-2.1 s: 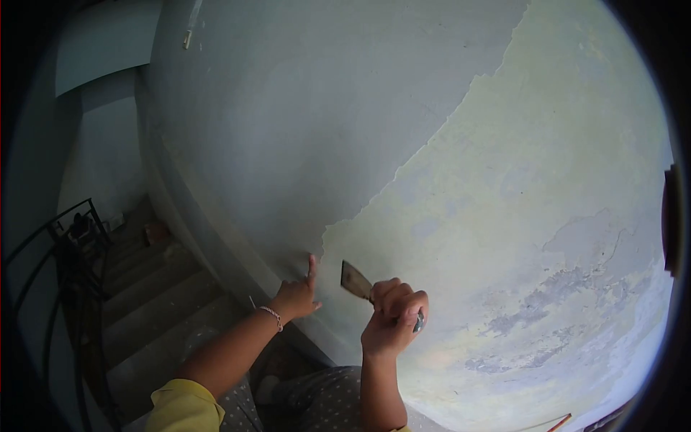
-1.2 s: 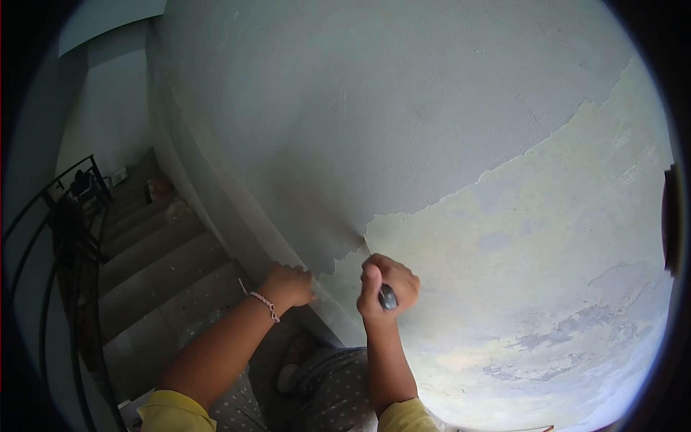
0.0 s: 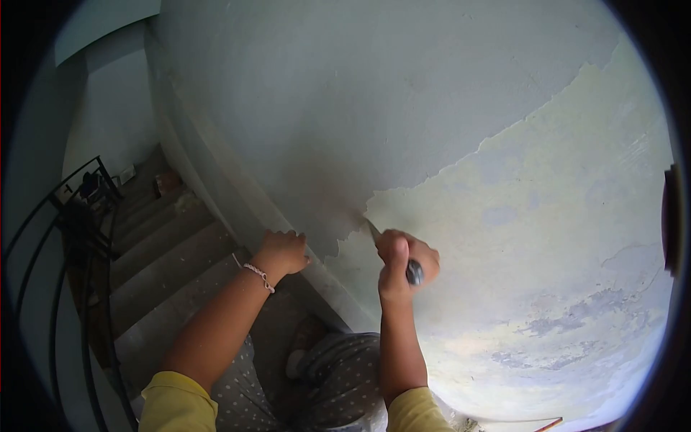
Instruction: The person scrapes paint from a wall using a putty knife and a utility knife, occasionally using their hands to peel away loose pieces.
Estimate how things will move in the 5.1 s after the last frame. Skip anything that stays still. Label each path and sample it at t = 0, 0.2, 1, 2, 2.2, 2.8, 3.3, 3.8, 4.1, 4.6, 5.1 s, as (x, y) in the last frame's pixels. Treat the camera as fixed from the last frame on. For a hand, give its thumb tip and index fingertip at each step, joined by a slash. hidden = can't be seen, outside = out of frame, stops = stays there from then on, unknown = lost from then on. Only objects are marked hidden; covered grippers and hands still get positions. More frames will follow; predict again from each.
putty knife with gray handle: (391, 248) (376, 242) (371, 246) (341, 247) (350, 246) (335, 248) (347, 256) (331, 253) stops
left hand: (307, 260)/(297, 238) (309, 262)/(298, 242) (301, 263)/(293, 244) (302, 262)/(294, 242) (300, 262)/(292, 242) (302, 262)/(294, 247) (300, 265)/(290, 250) stops
right hand: (401, 231)/(386, 250) (377, 220)/(373, 243) (373, 236)/(373, 257) (328, 232)/(340, 254) (342, 227)/(350, 250) (323, 236)/(336, 258) (328, 234)/(333, 251) (321, 238)/(330, 257) (322, 239)/(331, 258) (321, 244)/(334, 263) (323, 243)/(335, 263)

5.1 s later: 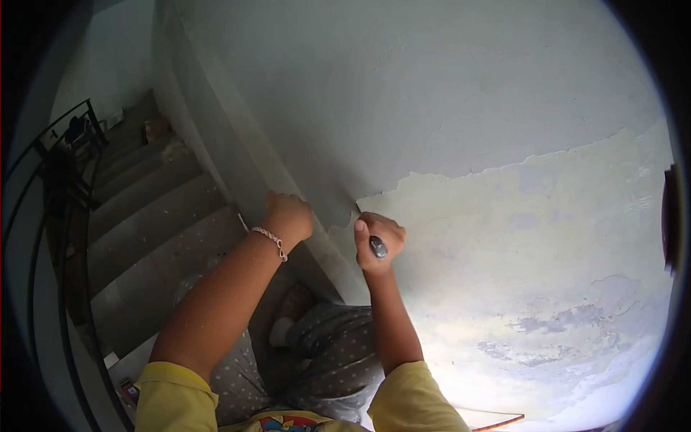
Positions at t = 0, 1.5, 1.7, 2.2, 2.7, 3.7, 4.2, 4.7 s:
putty knife with gray handle: (369, 229) (375, 234) (356, 234) (375, 232) (368, 223) (363, 235) (364, 239) (353, 237)
left hand: (308, 228)/(297, 213) (289, 226)/(277, 214) (286, 235)/(288, 224) (298, 251)/(301, 239) (302, 237)/(300, 230) stops
right hand: (358, 217)/(366, 238) (368, 222)/(373, 241) (345, 221)/(350, 229) (376, 216)/(370, 226) (371, 206)/(366, 224) (362, 226)/(368, 241) (349, 230)/(356, 245) (344, 233)/(354, 248)

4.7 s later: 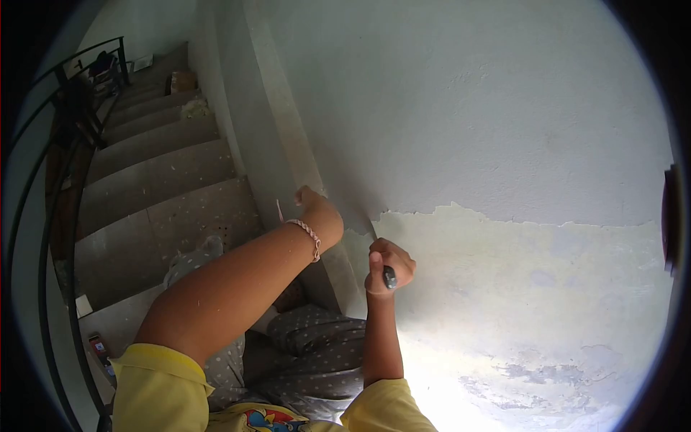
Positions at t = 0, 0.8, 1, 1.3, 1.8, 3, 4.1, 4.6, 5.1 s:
putty knife with gray handle: (381, 254) (382, 267) (373, 272) (389, 275) (370, 260) (395, 263) (416, 227) (390, 212) (338, 227)
left hand: (317, 233)/(316, 223) (320, 231)/(317, 223) (323, 230)/(320, 221) (320, 229)/(319, 220) (319, 232)/(318, 220) (311, 227)/(313, 212) (335, 239)/(336, 235) (354, 223)/(354, 216) (347, 224)/(346, 218)
right hand: (373, 248)/(378, 265) (368, 264)/(375, 279) (358, 267)/(366, 281) (380, 273)/(382, 286) (361, 254)/(365, 267) (398, 255)/(417, 254) (465, 206)/(454, 217) (415, 183)/(413, 200) (332, 276)/(351, 262)

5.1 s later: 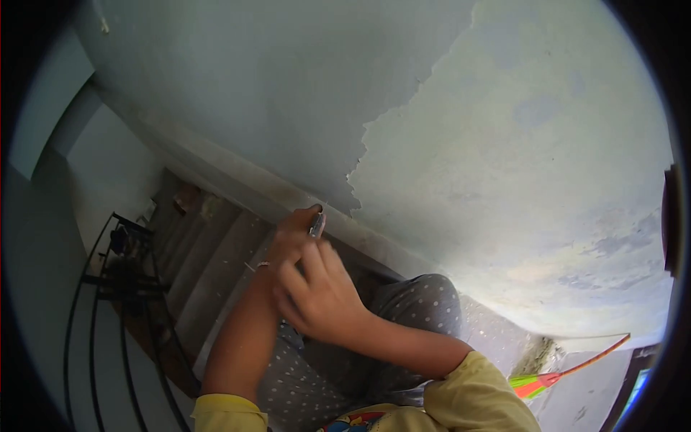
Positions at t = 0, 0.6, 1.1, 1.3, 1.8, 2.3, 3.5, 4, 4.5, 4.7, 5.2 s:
putty knife with gray handle: (317, 225) (311, 212) (315, 207) (320, 204) (318, 204) (323, 206) (328, 207) (324, 207) stops
left hand: (322, 217)/(320, 211) (329, 205)/(322, 210) (341, 182)/(335, 177) (343, 177)/(337, 171) (343, 176)/(334, 173) (348, 173)/(339, 174) (348, 162)/(354, 143) (347, 165)/(354, 143) (348, 166)/(352, 148) (348, 168)/(351, 148) (346, 172)/(347, 156)
right hand: (284, 288)/(285, 268) (307, 318)/(302, 301) (301, 323)/(296, 309) (302, 324)/(298, 309) (300, 325)/(294, 308) (302, 326)/(294, 308) (305, 321)/(299, 303) (306, 323)/(294, 301) (304, 322)/(296, 306) stops

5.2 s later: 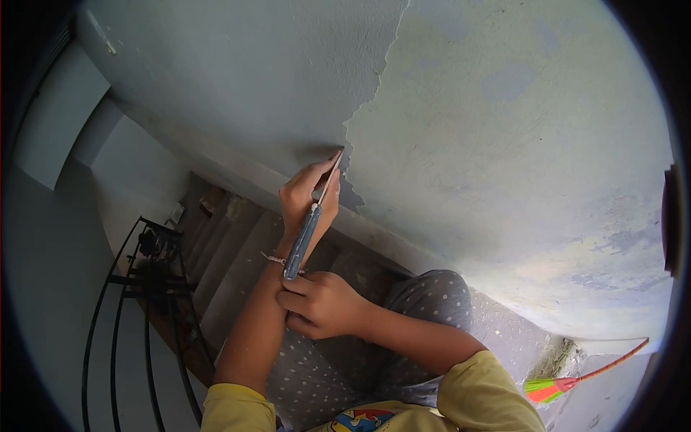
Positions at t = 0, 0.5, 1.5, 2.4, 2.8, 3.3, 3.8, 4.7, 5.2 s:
putty knife with gray handle: (315, 210) (316, 211) (316, 213) (316, 216) (318, 219) (321, 223) (323, 224) (338, 237) (321, 224)
left hand: (336, 171)/(335, 155) (335, 175)/(333, 162) (335, 180)/(335, 166) (334, 187)/(333, 174) (334, 190)/(332, 179) (336, 194)/(334, 184) (337, 196)/(334, 185) (348, 228)/(352, 219) (339, 198)/(337, 189)
right hand: (296, 317)/(291, 301) (296, 315)/(294, 304) (297, 315)/(295, 304) (300, 317)/(301, 309) (301, 317)/(303, 309) (302, 323)/(302, 316) (296, 325)/(298, 318) (310, 340)/(303, 326) (303, 342)/(297, 329)

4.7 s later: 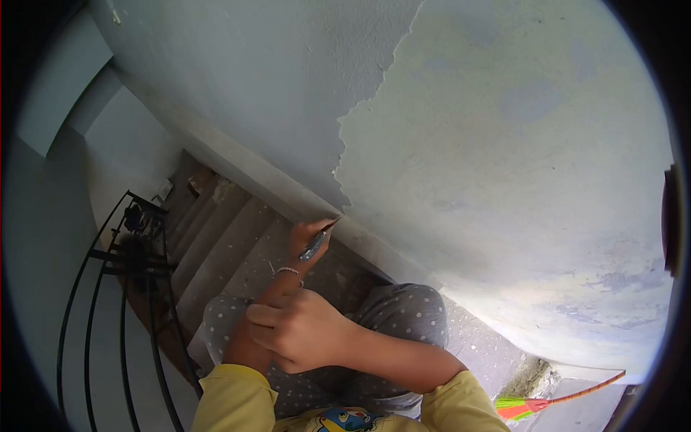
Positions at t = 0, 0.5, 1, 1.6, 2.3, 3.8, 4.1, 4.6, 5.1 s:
putty knife with gray handle: (320, 237) (301, 222) (300, 218) (301, 217) (303, 219) (307, 222) stops
left hand: (330, 228)/(335, 219) (324, 197)/(322, 187) (323, 190)/(321, 182) (326, 193)/(322, 185) (324, 188)/(319, 181) (327, 190)/(322, 184) (326, 190)/(321, 187) (324, 192)/(319, 190) (320, 196)/(314, 195)

